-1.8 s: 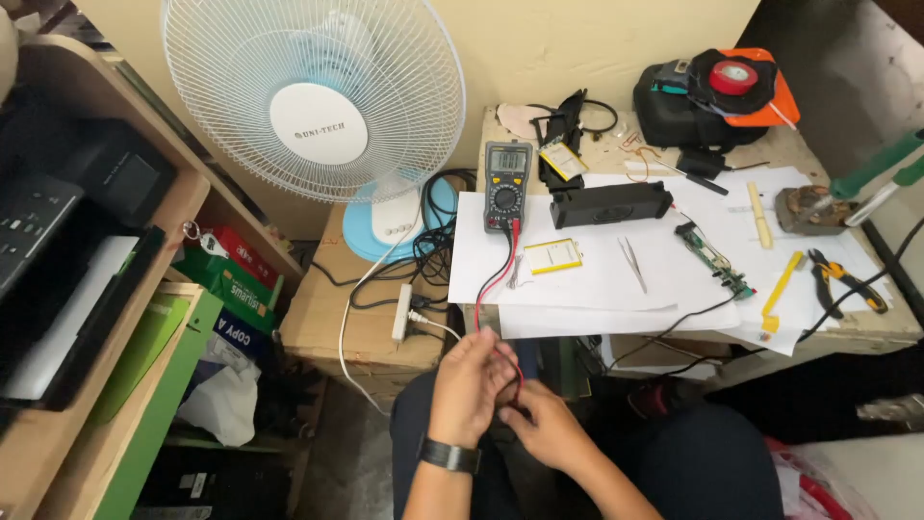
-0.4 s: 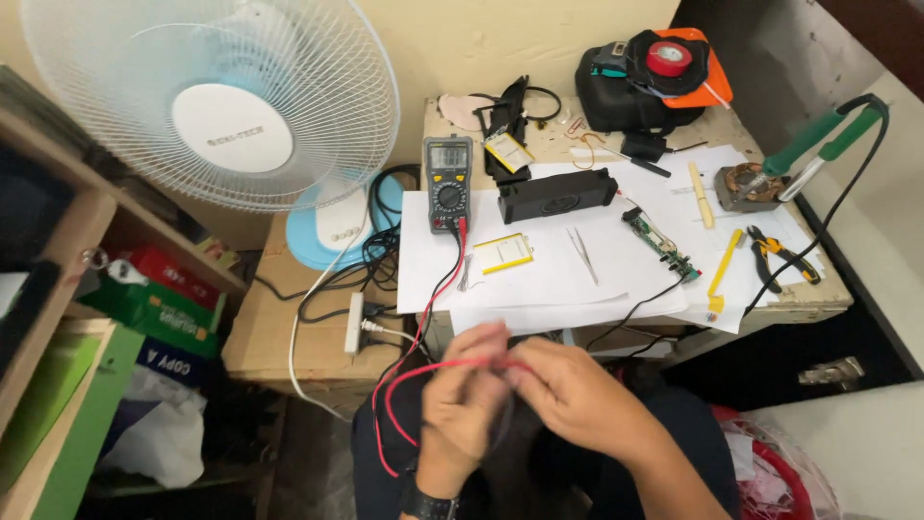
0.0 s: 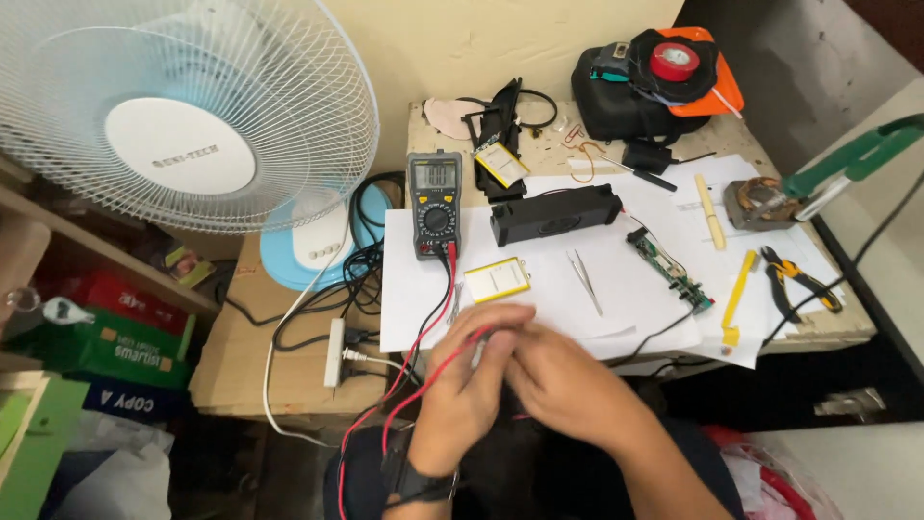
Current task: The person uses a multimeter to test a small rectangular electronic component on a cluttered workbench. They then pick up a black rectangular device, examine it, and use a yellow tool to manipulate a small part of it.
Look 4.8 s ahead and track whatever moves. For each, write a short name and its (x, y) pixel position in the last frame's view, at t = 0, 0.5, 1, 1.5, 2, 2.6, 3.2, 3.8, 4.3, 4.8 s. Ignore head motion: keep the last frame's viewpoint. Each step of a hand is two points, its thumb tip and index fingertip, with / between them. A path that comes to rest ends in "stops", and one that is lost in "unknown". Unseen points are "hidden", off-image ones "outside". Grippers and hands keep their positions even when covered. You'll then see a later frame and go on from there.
red multimeter probe with lead: (488, 332) (580, 258) (576, 275) (574, 281) stops
black multimeter probe with lead: hidden (475, 252) (504, 254) stops
left hand: (503, 331)/(527, 319) (487, 256)/(491, 246) (512, 257)/(514, 250) stops
right hand: (494, 351)/(478, 339) (558, 260)/(555, 250) (564, 270)/(561, 267) (564, 278)/(557, 276) (561, 279)/(553, 275) stops

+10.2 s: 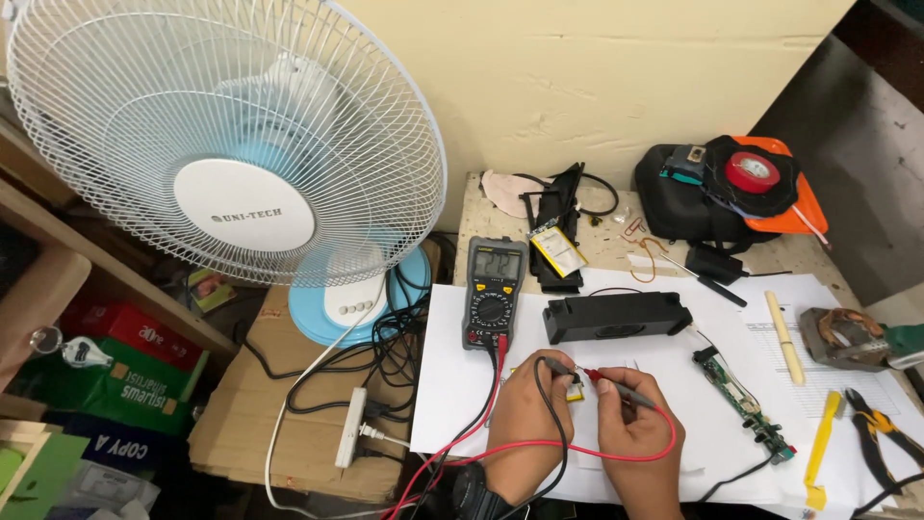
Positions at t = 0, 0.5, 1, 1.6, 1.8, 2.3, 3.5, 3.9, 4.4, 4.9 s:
red multimeter probe with lead: (621, 389) (628, 388) (564, 361) (542, 368) (544, 366) (567, 343) (654, 461) (647, 474) (638, 471) (636, 470)
black multimeter probe with lead: (559, 367) (552, 365) (501, 378) (482, 377) (483, 377) (471, 384) (536, 407) (545, 408) stops
flat silver battery with yellow edges: (573, 390) (573, 390) (546, 386) (530, 392) (526, 388) (541, 370) (562, 403) stops
left hand: (557, 379)/(569, 372) (555, 375)/(564, 372) (513, 380)/(521, 378) (494, 380)/(500, 380) (494, 379)/(498, 377) (479, 384)/(480, 381) (549, 420)/(550, 415) (556, 420)/(555, 425) stops
right hand: (608, 384)/(601, 378) (615, 381)/(614, 374) (551, 413)/(540, 374) (531, 417)/(525, 385) (528, 410)/(527, 386) (545, 378)/(546, 371) (642, 453)/(637, 437) (626, 458)/(616, 450) (618, 456)/(608, 450) (615, 455)/(607, 451)

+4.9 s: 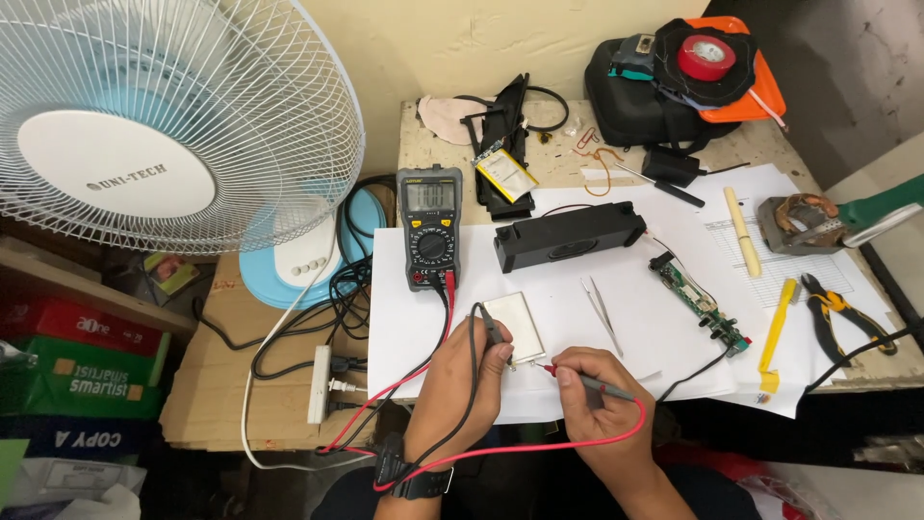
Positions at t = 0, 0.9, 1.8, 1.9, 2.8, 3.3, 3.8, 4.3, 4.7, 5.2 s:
red multimeter probe with lead: (588, 380) (585, 378) (583, 376) (583, 375) (511, 388) (512, 388) (475, 358) (478, 347) stops
black multimeter probe with lead: (494, 332) (495, 334) (493, 326) (493, 325) (483, 339) (508, 395) (602, 375) (597, 374) stops
left hand: (504, 343)/(505, 353) (505, 339)/(511, 348) (502, 343)/(507, 346) (500, 343)/(506, 349) (493, 354)/(518, 328) (516, 403)/(550, 355) (483, 363)/(497, 361) (487, 354)/(498, 350) stops
right hand: (566, 369)/(559, 367) (561, 368)/(554, 365) (557, 362)/(553, 369) (560, 361)/(552, 367) (511, 406)/(527, 396) (523, 401)/(540, 371) (579, 370)/(590, 365) (571, 363)/(566, 360) stops

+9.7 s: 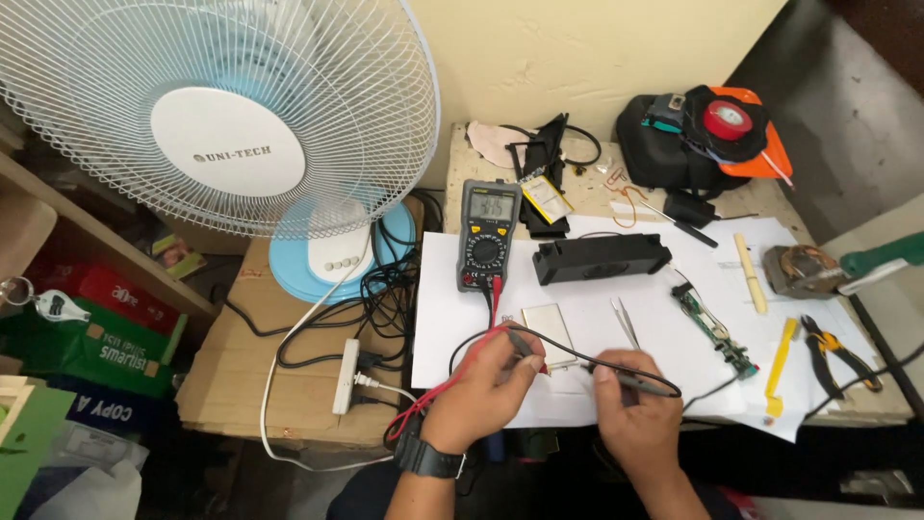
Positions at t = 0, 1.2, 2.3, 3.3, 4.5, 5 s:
red multimeter probe with lead: (524, 348) (454, 342) (477, 343) (639, 343) (643, 379) (641, 379)
black multimeter probe with lead: (630, 380) (480, 342) (496, 349) (525, 345) (536, 349) (540, 353)
flat silver battery with yellow edges: (549, 335) (519, 330) (553, 342) stops
left hand: (535, 357)/(541, 357) (459, 324)/(476, 319) (490, 331)/(502, 331) (525, 337)/(537, 335) (553, 362)/(552, 357) (556, 366)/(554, 360)
right hand: (607, 368)/(600, 366) (526, 348)/(554, 323) (577, 350)/(586, 335) (602, 350)/(610, 340) (608, 378)/(620, 377) (607, 377)/(618, 374)

